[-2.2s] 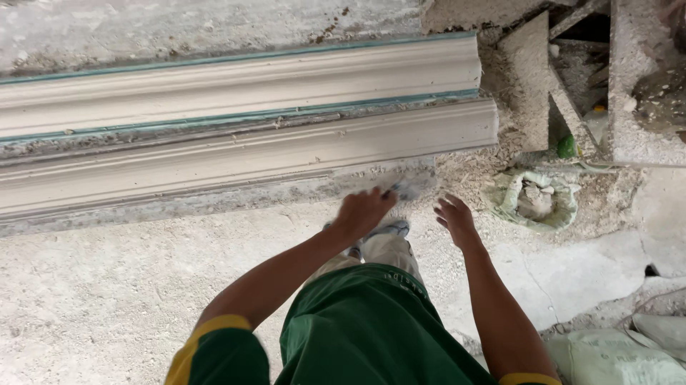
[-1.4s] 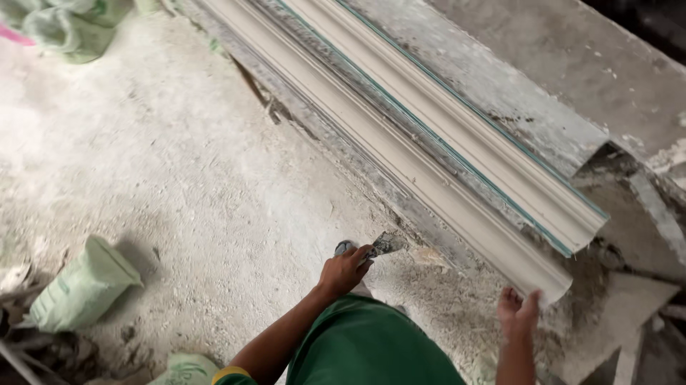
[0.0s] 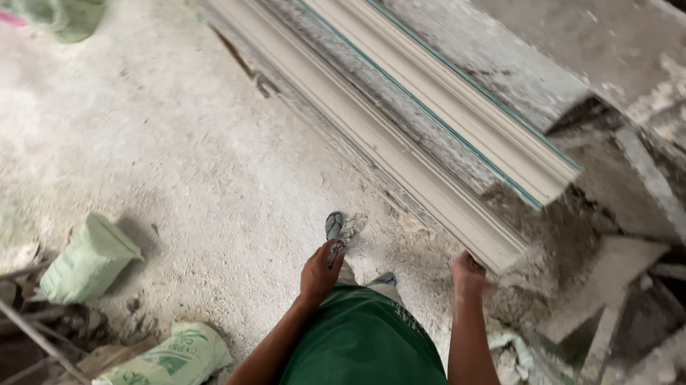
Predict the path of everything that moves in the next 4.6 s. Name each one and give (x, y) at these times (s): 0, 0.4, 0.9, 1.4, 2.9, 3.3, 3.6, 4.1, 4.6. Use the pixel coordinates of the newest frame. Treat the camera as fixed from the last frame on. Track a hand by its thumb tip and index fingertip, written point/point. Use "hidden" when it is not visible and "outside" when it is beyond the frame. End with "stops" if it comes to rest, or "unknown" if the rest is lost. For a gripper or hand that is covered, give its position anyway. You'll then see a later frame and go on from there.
metal putty knife: (339, 244) (413, 194) (429, 203) (430, 176) (440, 201) (424, 188) (433, 195) (475, 228) (478, 232)
long plaster cornice in gray-edged mold: (348, 118) (312, 94) (334, 99) (348, 118) (348, 127) (347, 127) (347, 126) (358, 142) (364, 143)
left hand: (342, 254)/(336, 239) (407, 210)/(402, 186) (416, 215)/(420, 198) (415, 171)/(429, 170) (427, 179)/(440, 191) (414, 164)/(427, 180) (423, 174)/(437, 188) (460, 206)/(465, 212) (478, 221)/(479, 222)
right hand: (505, 290)/(493, 252) (501, 282)/(495, 252) (502, 286)/(479, 270) (495, 273)/(491, 282) (489, 297)/(493, 310) (488, 296)/(489, 308) (485, 295)/(490, 308) (484, 292)/(486, 302) (485, 290)/(489, 299)

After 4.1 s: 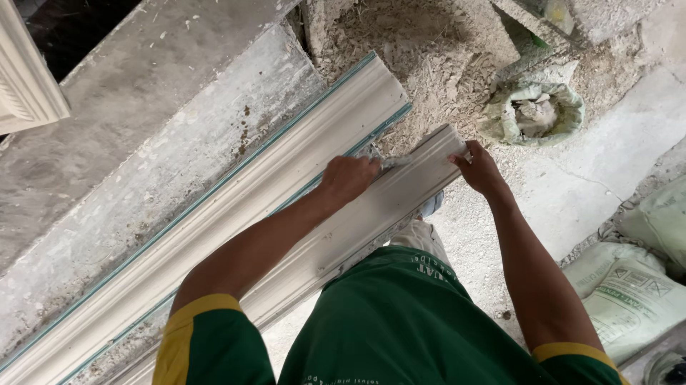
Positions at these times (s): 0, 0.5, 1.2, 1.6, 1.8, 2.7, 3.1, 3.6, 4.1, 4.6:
metal putty knife: (386, 164) (390, 159) (406, 145) (409, 142) (425, 128) (404, 140) (370, 152) (353, 157) (329, 185) (342, 255)
long plaster cornice in gray-edged mold: (281, 282) (282, 276) (290, 267) (290, 269) (310, 256) (240, 305) (227, 317) (201, 340) (228, 308) (167, 223)
left hand: (361, 176)/(367, 169) (378, 159)/(379, 156) (399, 143)/(400, 137) (398, 143)/(400, 137) (406, 135)/(406, 129) (402, 147)/(393, 147) (363, 164)/(373, 165) (342, 171)/(348, 154) (325, 214)/(327, 194) (357, 278)/(340, 260)
right hand: (450, 157)/(459, 153) (448, 156)/(457, 150) (446, 156)/(453, 153) (445, 155)/(454, 151) (446, 156)/(454, 152) (439, 155)/(451, 150) (435, 153)/(446, 147) (427, 148)/(439, 141) (429, 146)/(445, 152) (463, 112)/(459, 120)

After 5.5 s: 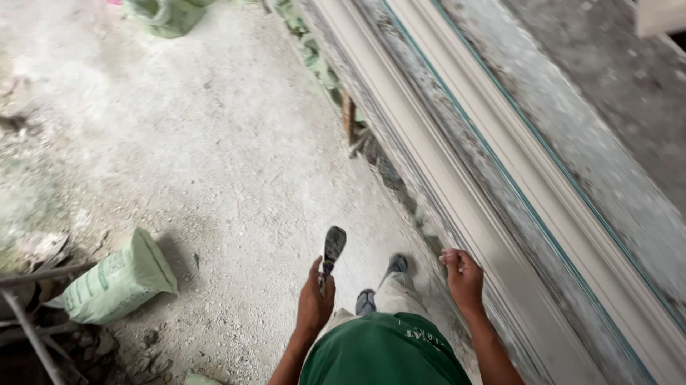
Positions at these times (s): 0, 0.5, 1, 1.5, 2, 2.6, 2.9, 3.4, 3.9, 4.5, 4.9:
metal putty knife: (330, 255) (299, 162) (252, 150) (198, 33) (224, 6) outside outside outside outside outside outside
left hand: (331, 278)/(320, 258) (304, 180)/(290, 165) (258, 159)/(253, 161) (200, 37)/(198, 44) (226, 2)/(226, 14) outside outside outside outside outside outside
right hand: (450, 253)/(446, 251) (365, 173)/(363, 170) (303, 114)/(309, 122) (273, 70)/(277, 79) (245, 7)/(249, 6) outside outside outside outside outside outside

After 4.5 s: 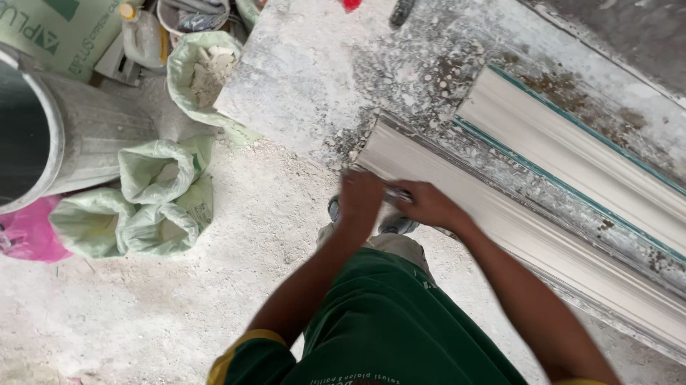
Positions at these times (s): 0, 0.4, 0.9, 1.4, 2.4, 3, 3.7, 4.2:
metal putty knife: (391, 192) (410, 205) (403, 205) (397, 201) (379, 191) (342, 195) (365, 169) (432, 210)
left hand: (371, 194)/(367, 182) (394, 206)/(387, 190) (386, 202)/(378, 184) (383, 203)/(377, 184) (352, 212)/(345, 197) (345, 215)/(343, 211) (339, 168)/(361, 160) (414, 205)/(427, 203)
right hand: (393, 202)/(388, 184) (416, 218)/(406, 197) (406, 216)/(397, 195) (403, 215)/(395, 192) (372, 199)/(372, 178) (409, 253)/(405, 241) (460, 252)/(491, 255) (456, 234)/(501, 259)

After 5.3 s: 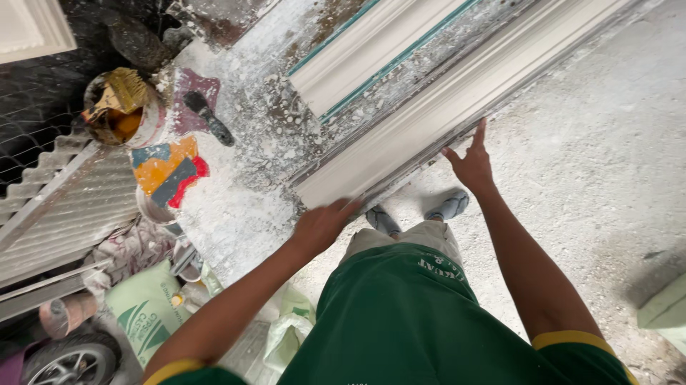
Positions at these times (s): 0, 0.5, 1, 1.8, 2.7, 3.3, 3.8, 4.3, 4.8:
metal putty knife: (362, 201) (421, 163) (395, 179) (408, 165) (452, 133) (407, 154) (517, 78) (450, 123) (563, 49)
left hand: (346, 220)/(359, 201) (403, 178)/(408, 166) (376, 198)/(388, 175) (386, 182)/(397, 163) (429, 151)/(441, 136) (399, 163)/(394, 155) (509, 89)/(509, 94) (439, 140)/(440, 131) (549, 72)/(563, 56)
right hand: (438, 145)/(489, 109) (441, 144)/(489, 105) (435, 150)/(482, 115) (500, 132)/(536, 100) (502, 104)/(530, 73) (493, 102)/(534, 72) (494, 99)/(531, 74) (494, 105)/(518, 83) (531, 107)/(527, 91)

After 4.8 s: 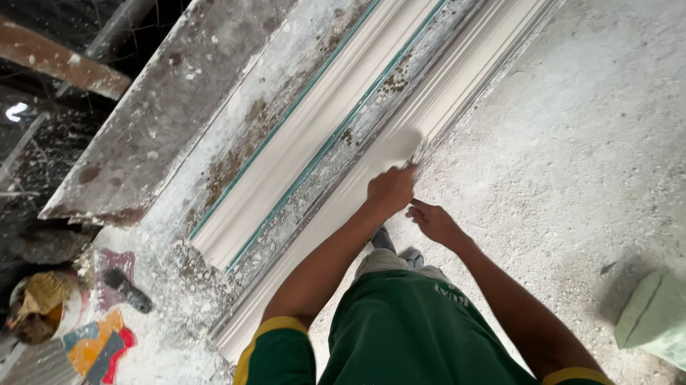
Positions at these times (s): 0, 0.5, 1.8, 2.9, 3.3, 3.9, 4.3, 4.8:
metal putty knife: (414, 160) (405, 193) (368, 213) (474, 88) (418, 149) (483, 71) (437, 124) (503, 53)
left hand: (409, 182)/(418, 164) (395, 209)/(397, 202) (349, 240)/(363, 213) (466, 98)/(462, 100) (407, 162)/(412, 144) (475, 85)/(470, 81) (428, 138)/(429, 122) (499, 66)/(498, 65)
right hand: (409, 207)/(404, 192) (463, 190)/(467, 200) (458, 123)/(469, 87) (481, 119)/(476, 100) (509, 119)/(504, 124) (500, 114)/(496, 115) (488, 106)/(489, 98) (487, 122)/(491, 110)

